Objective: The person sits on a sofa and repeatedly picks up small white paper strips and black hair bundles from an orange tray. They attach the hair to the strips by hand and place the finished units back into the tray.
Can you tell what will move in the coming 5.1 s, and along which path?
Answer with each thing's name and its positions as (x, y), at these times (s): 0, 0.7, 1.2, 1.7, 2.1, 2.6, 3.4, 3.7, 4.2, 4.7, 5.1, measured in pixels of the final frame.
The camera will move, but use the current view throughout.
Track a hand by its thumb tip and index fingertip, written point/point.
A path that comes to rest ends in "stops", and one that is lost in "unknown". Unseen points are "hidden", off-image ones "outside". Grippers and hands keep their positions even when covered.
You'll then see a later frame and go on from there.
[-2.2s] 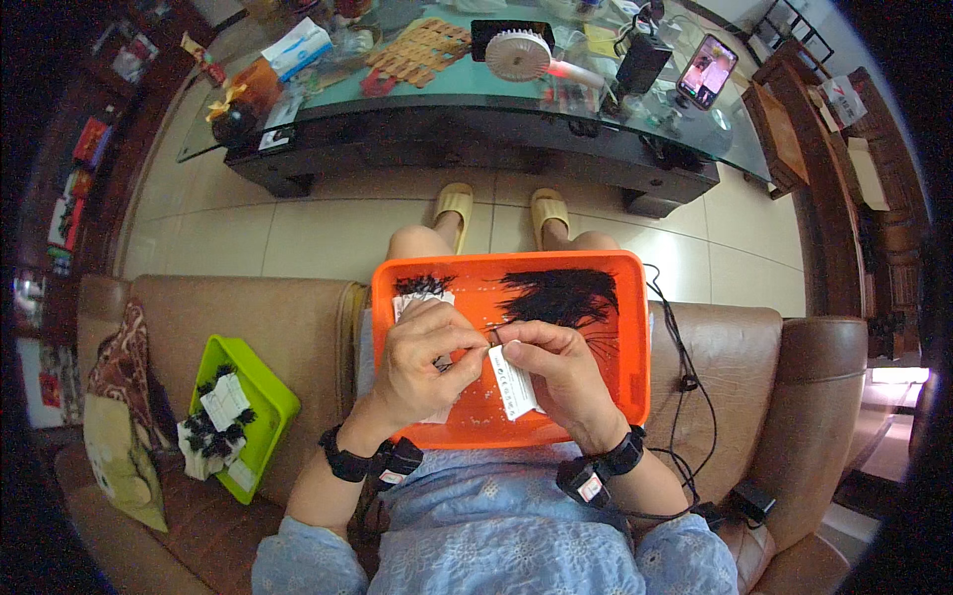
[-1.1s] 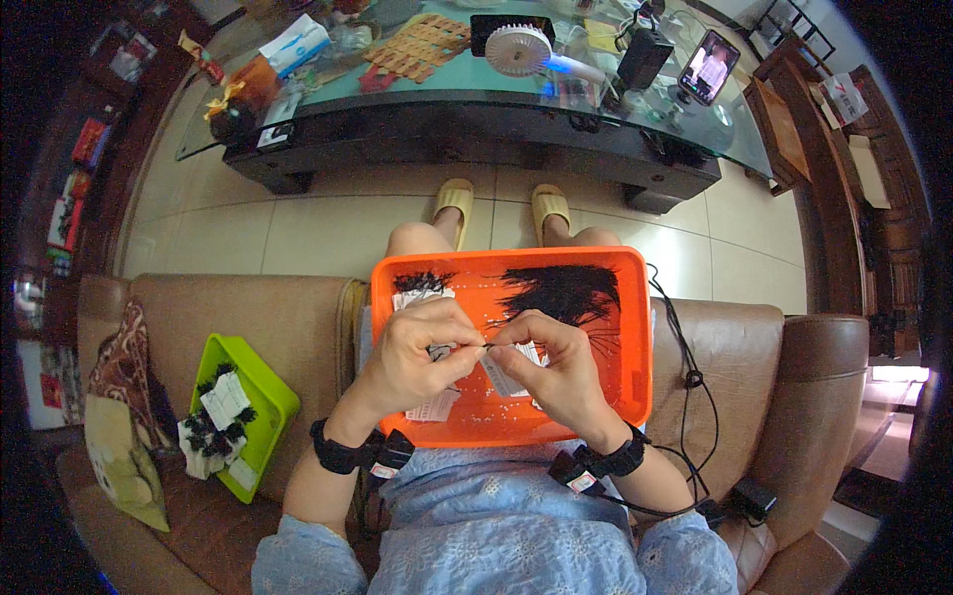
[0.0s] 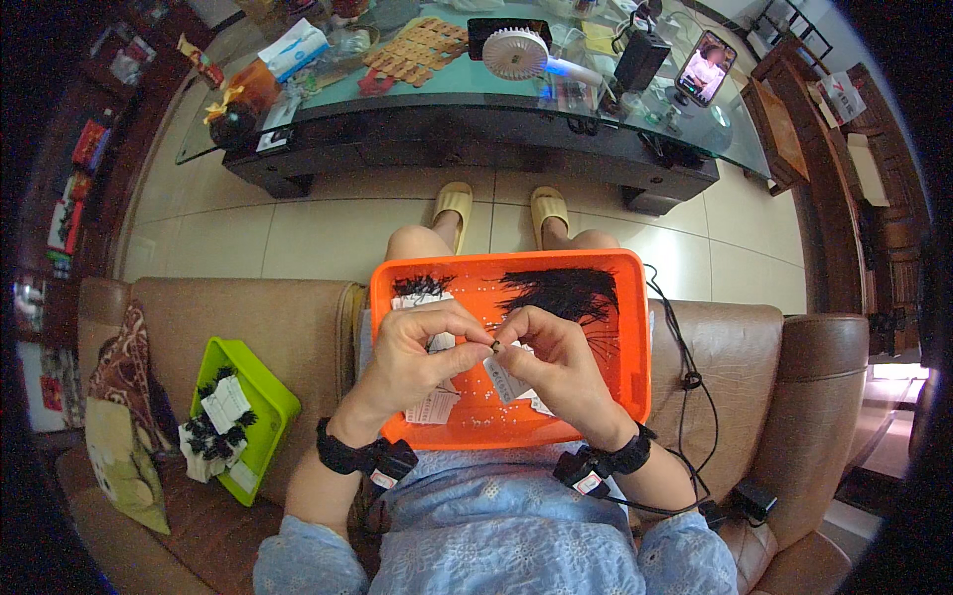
white paper tag: (506, 378) (497, 377) (504, 386) (480, 399) (490, 406) (482, 411) hidden hidden hidden hidden hidden
white paper tag: hidden hidden hidden hidden hidden hidden (524, 370) (520, 373) (499, 335) (505, 346) (504, 342)
thin black strand: (494, 345) (494, 341) (502, 350) (509, 351) (501, 361) (482, 369) hidden hidden hidden hidden hidden
thin black strand: hidden hidden hidden hidden hidden hidden hidden hidden (544, 338) (510, 352) (515, 347)
left hand: (483, 352)/(484, 341) (487, 343)/(490, 329) (494, 352)/(498, 340) (492, 363)/(484, 321) (493, 372)/(480, 330) (480, 387)/(471, 349) (510, 374)/(503, 341) (508, 363)/(502, 349) (481, 327)/(485, 313) (495, 343)/(487, 323) (502, 359)/(502, 351)
right hand: (497, 349)/(499, 351) (507, 351)/(510, 346) (510, 346)/(505, 348) (516, 339)/(515, 341) (507, 359)/(509, 355) (485, 368)/(487, 369) (574, 351)/(562, 345) (566, 349)/(565, 344) (556, 338)/(559, 333) (515, 351)/(530, 339) (516, 351)/(521, 337)

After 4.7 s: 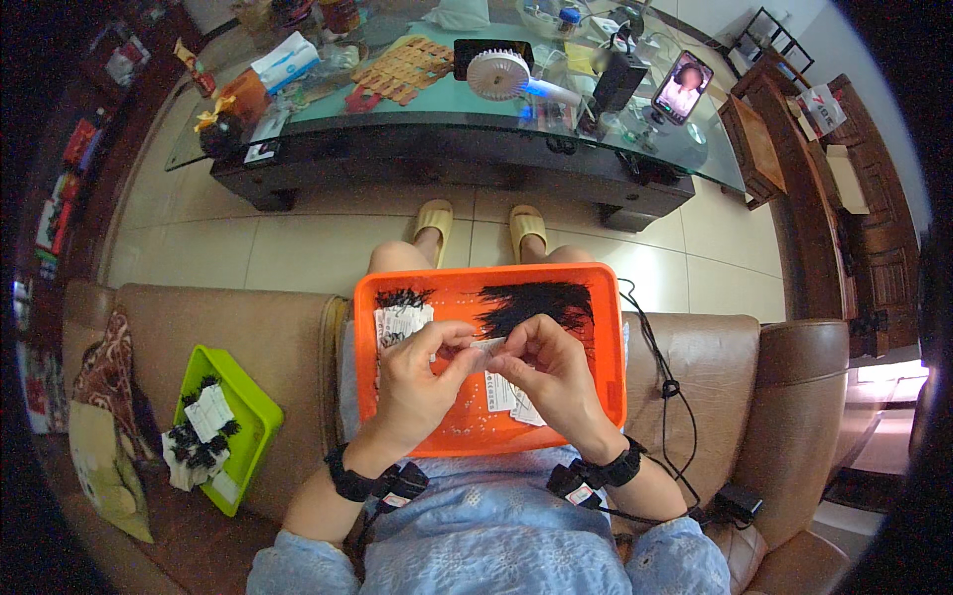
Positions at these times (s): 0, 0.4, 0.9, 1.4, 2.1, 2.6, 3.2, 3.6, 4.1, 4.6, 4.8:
white paper tag: (484, 354) (483, 351) (480, 347) (477, 344) (472, 350) hidden hidden hidden (501, 404) (508, 413) (508, 412)
left hand: (474, 351)/(466, 332) (481, 366)/(481, 358) (477, 371)/(479, 370) (457, 338)/(454, 336) (480, 342)/(473, 340) (467, 352)/(471, 343) (473, 358)/(475, 357) (473, 360)/(476, 364) (455, 347)/(463, 342) (453, 362)/(462, 355) (459, 363)/(458, 354)
right hand: (493, 359)/(507, 347) (494, 359)/(499, 346) (486, 380)/(493, 366) (489, 384)/(484, 377) (482, 360)/(475, 361) (492, 356)/(487, 362) (479, 366)/(483, 371) (483, 367)/(489, 362) (482, 373)/(479, 373) (491, 376)/(489, 382) (491, 375)/(484, 373)

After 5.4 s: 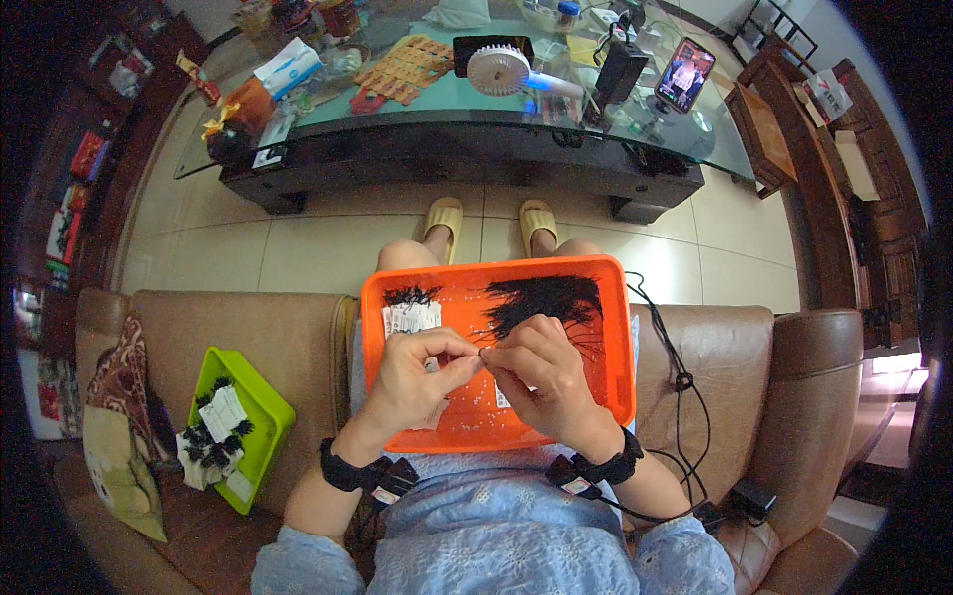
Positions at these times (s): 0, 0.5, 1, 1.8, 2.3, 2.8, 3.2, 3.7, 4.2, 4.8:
white paper tag: (503, 393) (506, 382) (511, 395) (487, 385) (491, 392) (474, 401) (483, 412) (483, 410) hidden hidden
thin black strand: (481, 354) (490, 354) (490, 355) (490, 354) (496, 358) (501, 357) (495, 363) (489, 369) hidden hidden
left hand: (474, 364)/(474, 366) (476, 362)/(478, 356) (485, 360)/(485, 355) (479, 354)/(480, 340) (484, 365)/(486, 354) (480, 367)/(473, 332) (486, 379)/(478, 340) (483, 384)/(472, 356) (456, 386)/(450, 370) (497, 383)/(492, 364)
right hand: (494, 369)/(493, 356) (495, 359)/(499, 354) (496, 358)/(496, 360) (500, 363)/(504, 355) (505, 359)/(507, 354) (510, 351)/(512, 349) (506, 351)/(508, 347) (492, 371)/(494, 373) (536, 326)/(532, 333) (558, 356)/(551, 350)

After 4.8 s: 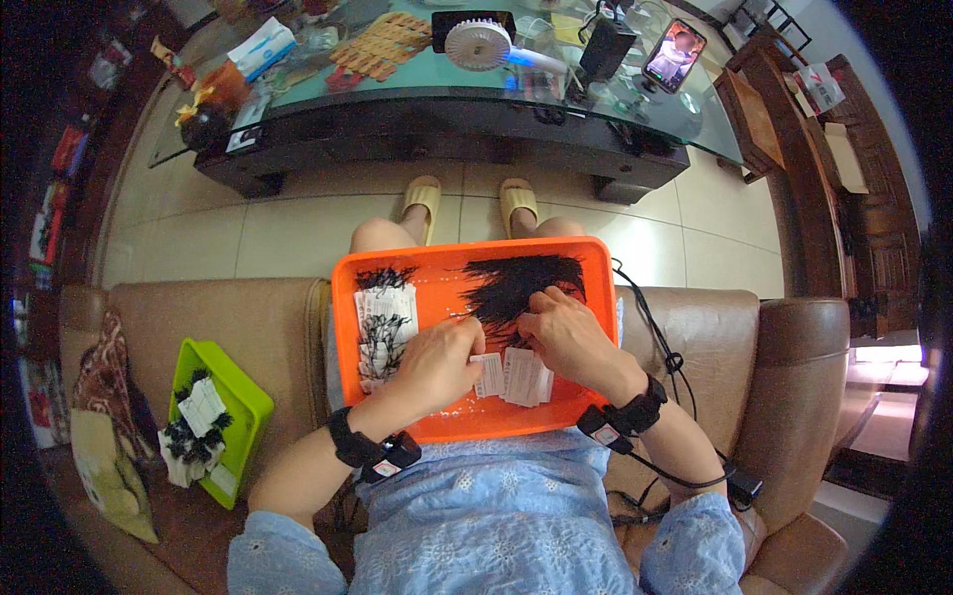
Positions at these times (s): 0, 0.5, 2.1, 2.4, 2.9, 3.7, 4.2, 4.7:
white paper tag: (487, 373) (463, 355) (473, 346) (472, 346) (453, 333) (463, 348) stops
thin black strand: hidden (495, 338) (486, 345) (485, 345) (489, 346) (468, 350) (469, 357) (466, 340)
left hand: (477, 368)/(471, 348) (455, 342)/(446, 320) (454, 338)/(437, 328) (456, 335)/(440, 328) (437, 326)/(422, 306) (458, 354)/(444, 320) (450, 336)/(455, 332) (458, 341)/(460, 338)
right hand: (539, 339)/(532, 333) (508, 334)/(514, 335) (492, 350)/(497, 343) (490, 351)/(498, 348) (499, 360)/(502, 347) (474, 355)/(483, 344) (483, 361)/(473, 356) (473, 348)/(475, 347)

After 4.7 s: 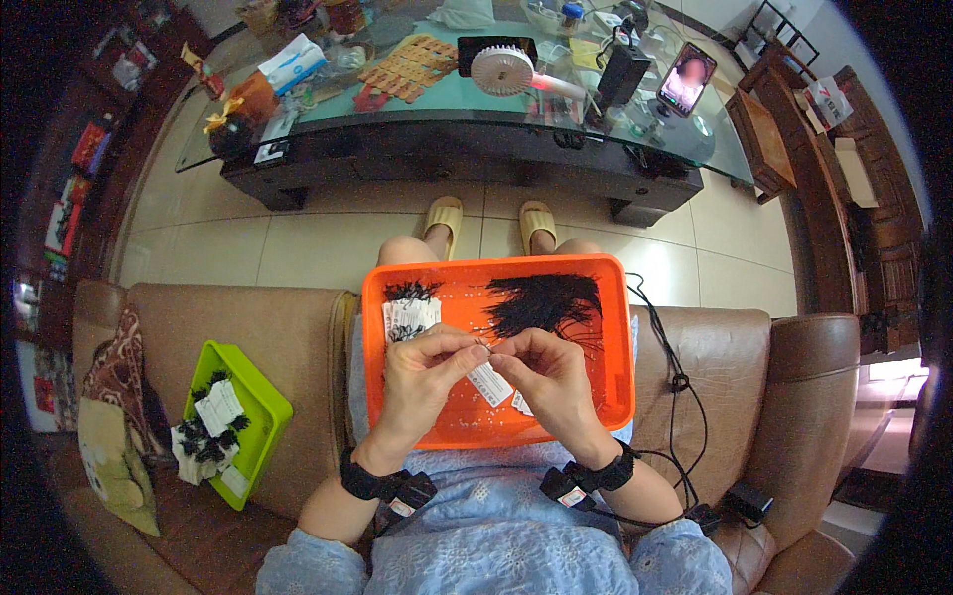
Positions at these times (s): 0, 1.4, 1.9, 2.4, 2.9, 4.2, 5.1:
white paper tag: (485, 354) (501, 393) (514, 395) (500, 386) hidden (498, 386) (493, 394)
left hand: (481, 351)/(483, 349) (458, 353)/(462, 348) (459, 361)/(460, 354) (473, 369)/(472, 363) (469, 366)/(471, 370) (480, 365)/(478, 361) (482, 366)/(486, 354)
right hand: (494, 359)/(496, 358) (488, 372)/(488, 374) (495, 377)/(494, 378) (498, 374)/(492, 364) (488, 373)/(483, 355) (490, 367)/(493, 369) (502, 368)/(499, 356)

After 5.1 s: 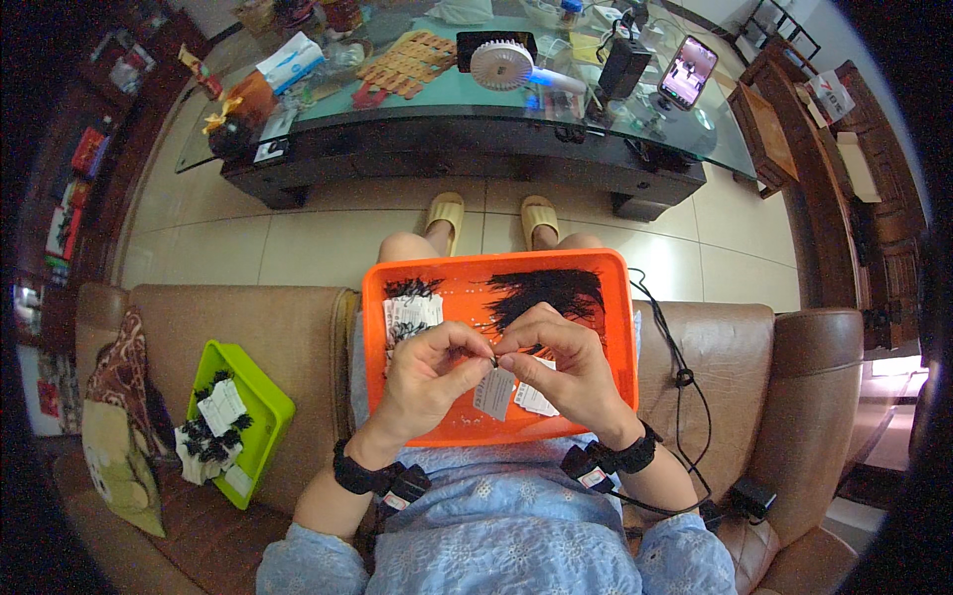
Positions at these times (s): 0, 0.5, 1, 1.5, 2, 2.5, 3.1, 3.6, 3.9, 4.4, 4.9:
white paper tag: hidden hidden hidden hidden (490, 372) (499, 376) (492, 370) (484, 340) stops
left hand: (483, 363)/(487, 351) (488, 366)/(482, 336) (491, 373)/(481, 336) (493, 384)/(484, 350) (402, 378)/(393, 356) (487, 384)/(470, 358) (475, 362)/(473, 339) (467, 381)/(459, 362) (435, 430)/(437, 420) (426, 380)/(421, 367) (452, 378)/(445, 366)
right hand: (504, 365)/(501, 354) (509, 353)/(512, 350) (509, 351)/(511, 346) (500, 367)/(501, 366) (502, 382)/(523, 366) (558, 333)/(558, 323) (536, 444)/(533, 410) (524, 432)/(523, 410) (479, 414)/(466, 409) (446, 364)/(437, 358) unknown

